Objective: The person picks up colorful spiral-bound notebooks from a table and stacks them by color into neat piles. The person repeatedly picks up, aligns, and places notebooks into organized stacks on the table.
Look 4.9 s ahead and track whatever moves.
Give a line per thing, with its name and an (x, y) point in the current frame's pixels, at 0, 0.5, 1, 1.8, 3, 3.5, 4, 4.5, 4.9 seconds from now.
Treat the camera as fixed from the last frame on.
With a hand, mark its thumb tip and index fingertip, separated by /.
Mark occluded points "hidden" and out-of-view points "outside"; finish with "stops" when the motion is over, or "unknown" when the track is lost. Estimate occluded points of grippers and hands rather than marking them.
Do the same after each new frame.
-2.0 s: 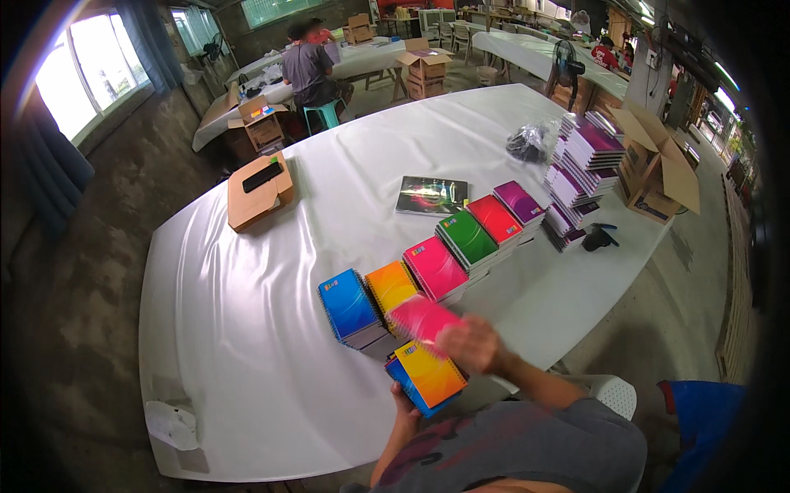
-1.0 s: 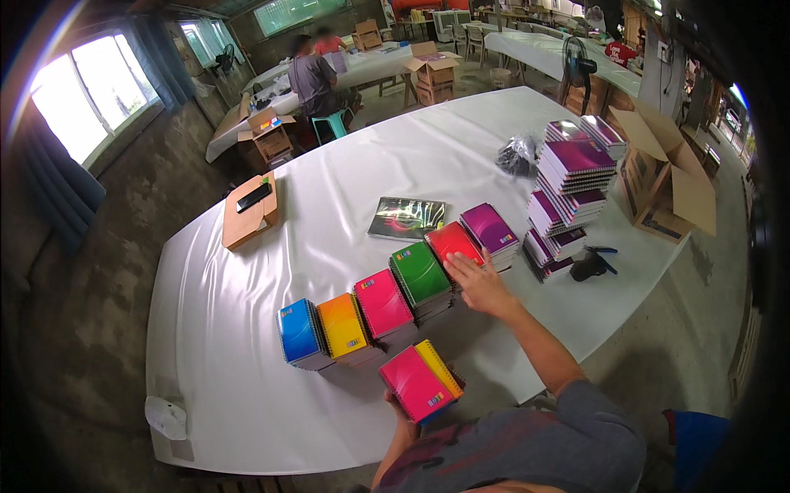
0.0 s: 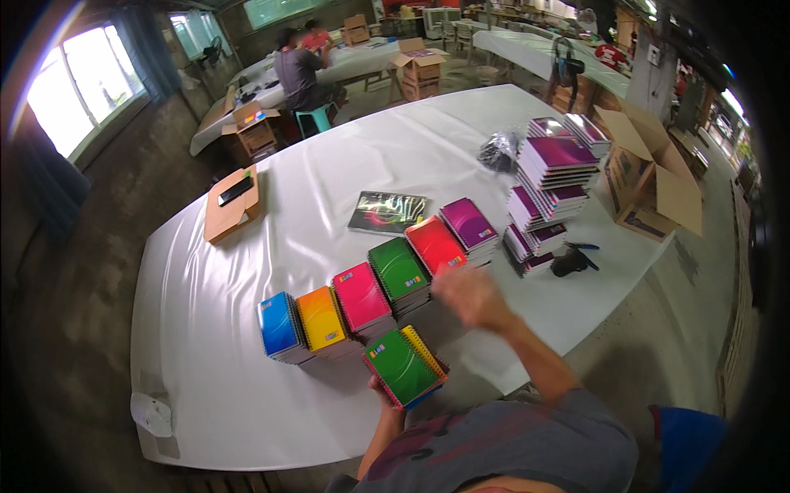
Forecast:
bundle of assorted spiral notebooks: (405, 369) (403, 368) (399, 371) (393, 374) (394, 363) (411, 370) (413, 372) (415, 369) (423, 364)
green spiral notebook: (400, 366) (399, 366) (394, 369) hidden hidden hidden (444, 358) (509, 344) (457, 284)
purple spiral notebook: (469, 223) (469, 223) (470, 222) (407, 380) (396, 378) (409, 370) (340, 383) (419, 369) (428, 365)
left hand: (373, 375)/(391, 351) (368, 373)/(388, 354) (363, 373)/(390, 353) (391, 406)/(372, 347) (408, 382)/(378, 354) (398, 372)/(387, 371) (321, 381)/(319, 370) (427, 371)/(443, 368) (437, 385)/(441, 362)
right hand: (451, 299)/(438, 285) (489, 252)/(478, 235) (494, 232)/(490, 221) (406, 403)/(401, 357) (397, 387)/(404, 350) (422, 368)/(441, 354) (458, 346)/(459, 343) (527, 333)/(524, 324) (472, 276)/(471, 253)

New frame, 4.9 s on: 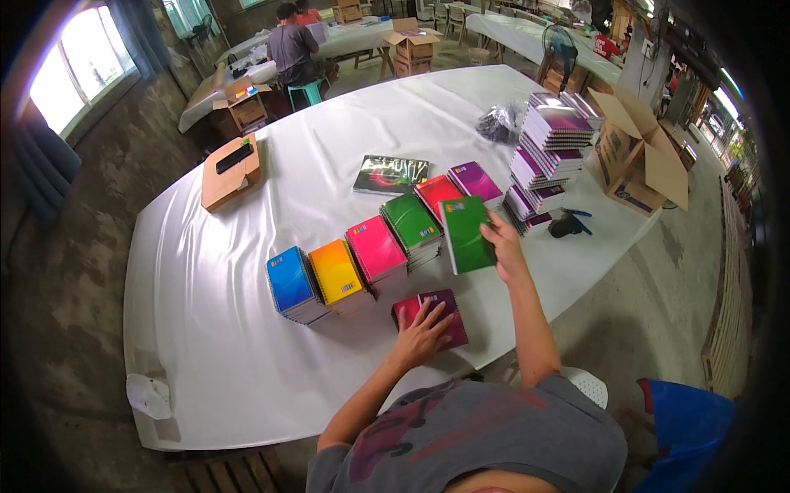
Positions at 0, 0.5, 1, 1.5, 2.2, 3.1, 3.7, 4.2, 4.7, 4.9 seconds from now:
bundle of assorted spiral notebooks: (431, 322) (425, 327) (416, 341) (383, 324) (384, 340) (392, 339) (394, 330) (392, 331) (394, 329) (392, 324)
green spiral notebook: (468, 234) (413, 220) stops
purple spiral notebook: (438, 320) (425, 323) (421, 344) hidden hidden hidden hidden hidden hidden hidden
left hand: (448, 340)/(451, 316) (427, 338)/(402, 313) (413, 346)/(400, 316) (399, 339)/(361, 310) (390, 355)/(367, 321) (392, 353)/(368, 329) (397, 347)/(372, 322) (395, 351)/(373, 323) (391, 369)/(362, 340) (389, 366)/(356, 336)
right hand: (481, 226)/(478, 207) (444, 270)/(460, 250) (426, 354)/(415, 314) (387, 343)/(394, 302) (391, 354)/(387, 317) (403, 367)/(415, 334) (398, 351)/(416, 338) (397, 348)/(407, 306) stops

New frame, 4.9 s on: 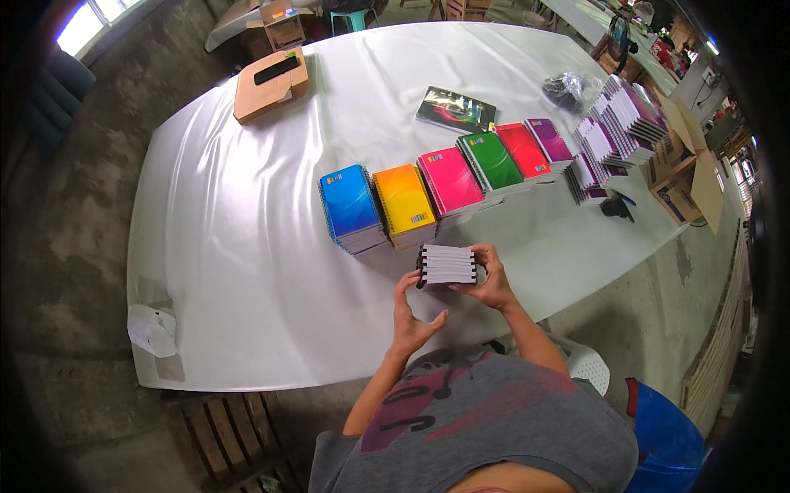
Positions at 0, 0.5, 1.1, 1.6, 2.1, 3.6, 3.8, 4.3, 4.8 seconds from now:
bundle of assorted spiral notebooks: (447, 266) (448, 269) (446, 275) (450, 280) (528, 288) (596, 229) stops
purple spiral notebook: hidden hidden hidden hidden (534, 287) (601, 227) stops
left hand: (443, 312)/(415, 274) (441, 294)/(419, 262) (426, 290)/(417, 260) (431, 302)/(427, 271) (515, 292)/(504, 283) (527, 272)/(513, 251) (520, 272)/(506, 251) (472, 279)/(465, 261) (427, 290)/(422, 273)
right hand: (453, 289)/(469, 251) (454, 291)/(469, 255) (445, 290)/(452, 260) (452, 299)/(459, 267) (525, 298)/(524, 281) (588, 232)/(585, 230) (599, 225)/(589, 226) (616, 244)/(613, 240) (618, 262)/(620, 260)

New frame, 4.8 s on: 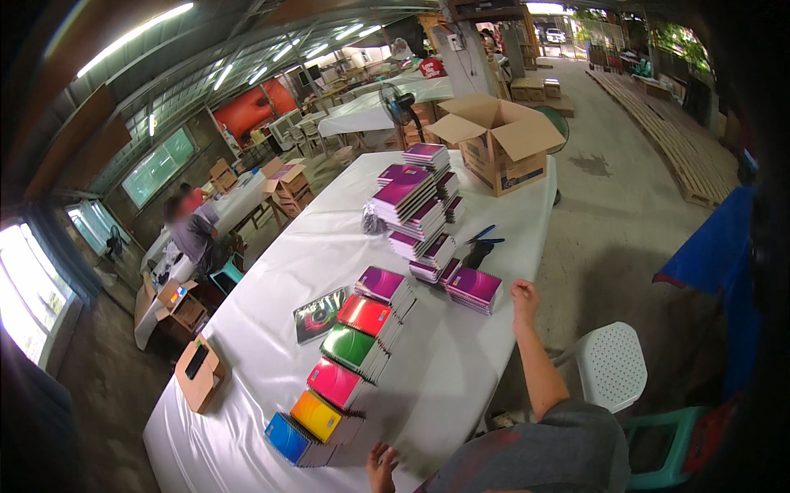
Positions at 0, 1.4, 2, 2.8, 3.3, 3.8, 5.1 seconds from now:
blue spiral notebook: (288, 438) (288, 438) (288, 438) (288, 438) (288, 438) (289, 439) (330, 491)
left hand: (389, 452)/(381, 443) (372, 482)/(372, 472) (370, 481)/(368, 471) (370, 480)/(367, 470) (367, 481)/(366, 471) (368, 478)/(368, 469) outside/(348, 468)
right hand: (513, 287)/(514, 283) (318, 464)/(298, 449) (328, 451)/(306, 446) (326, 448)/(308, 445) (324, 448)/(309, 446) (324, 449)/(311, 446) (347, 421)/(329, 414)

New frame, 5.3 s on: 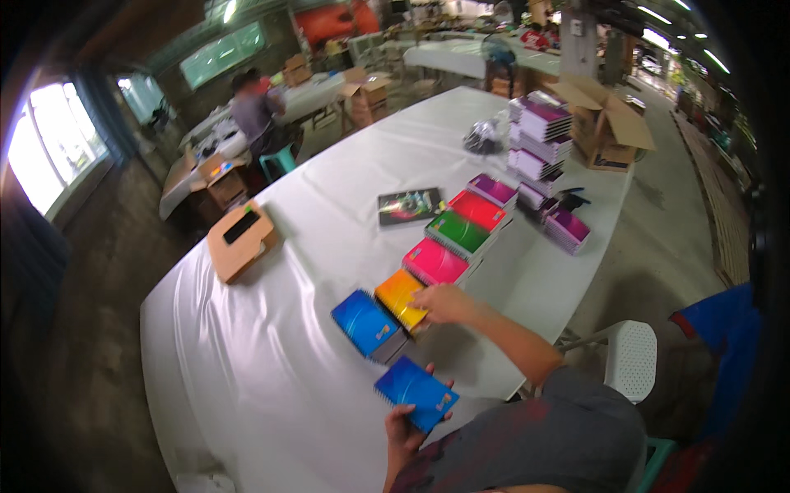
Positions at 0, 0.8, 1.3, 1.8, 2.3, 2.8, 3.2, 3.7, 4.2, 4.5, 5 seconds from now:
blue spiral notebook: (416, 393) (434, 396) (406, 380) (423, 377) (423, 392) hidden hidden hidden hidden hidden hidden
yellow spiral notebook: (404, 298) (446, 354) (452, 399) (463, 392) (466, 393) (488, 397) (511, 391) (517, 350) (472, 314) (484, 300) (506, 293)
pink spiral notebook: (436, 263) (436, 263) (436, 263) (433, 267) (438, 267) (473, 385) (475, 396) (480, 361) (451, 339) (462, 321) (481, 310)
left hand: (413, 406)/(424, 369) (390, 387)/(433, 368) (432, 408)/(442, 393) (433, 408)/(446, 403) (443, 410)/(456, 407) (446, 396)/(453, 385) (435, 390)/(463, 381) (464, 381)/(475, 367) (441, 362)/(440, 341) (450, 345)/(447, 323) (474, 324)/(465, 311)
right hand: (424, 318)/(411, 306) (457, 337)/(449, 329) (445, 301)/(424, 279) (454, 287)/(436, 276) (454, 282)/(443, 269) (479, 351)/(478, 348) (480, 371)/(478, 375) (489, 329)/(469, 309) (475, 258)/(459, 233) (461, 255)/(450, 236) (453, 255)/(435, 248)

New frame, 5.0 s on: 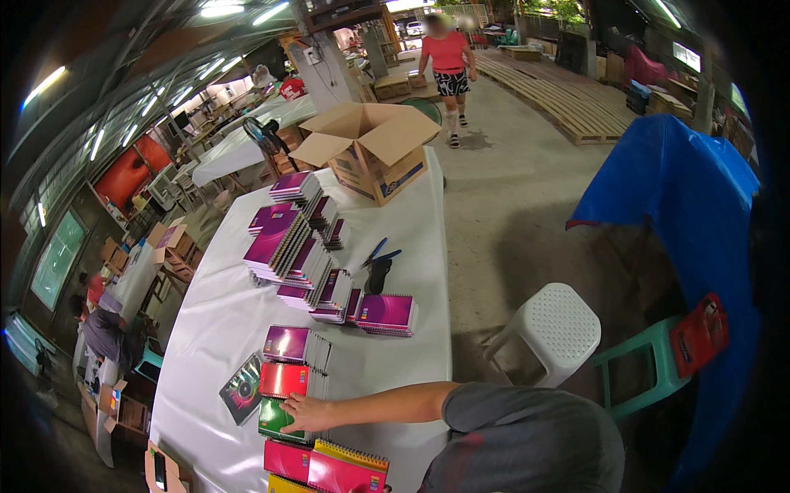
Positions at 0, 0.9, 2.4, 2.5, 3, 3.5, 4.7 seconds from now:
green spiral notebook: (284, 419) (284, 419) (277, 423) (279, 420) outside (337, 492) (341, 441)
yellow spiral notebook: (352, 455) (323, 425) (335, 482) (333, 479) hidden hidden hidden
pink spiral notebook: (346, 476) (350, 443) outside outside outside outside hidden
red spiral notebook: (284, 380) (284, 380) (284, 380) (284, 380) (284, 380) (284, 380) (339, 465)
left hand: (351, 487)/(342, 469) (286, 379)/(281, 369) outside outside outside outside/(343, 489) (339, 480)/(347, 459)
right hand: (297, 427)/(280, 430) (295, 429)/(283, 426) (305, 410)/(285, 421) (304, 405)/(285, 417) (333, 490)/outside (359, 479)/(324, 487) (378, 473)/(356, 481)

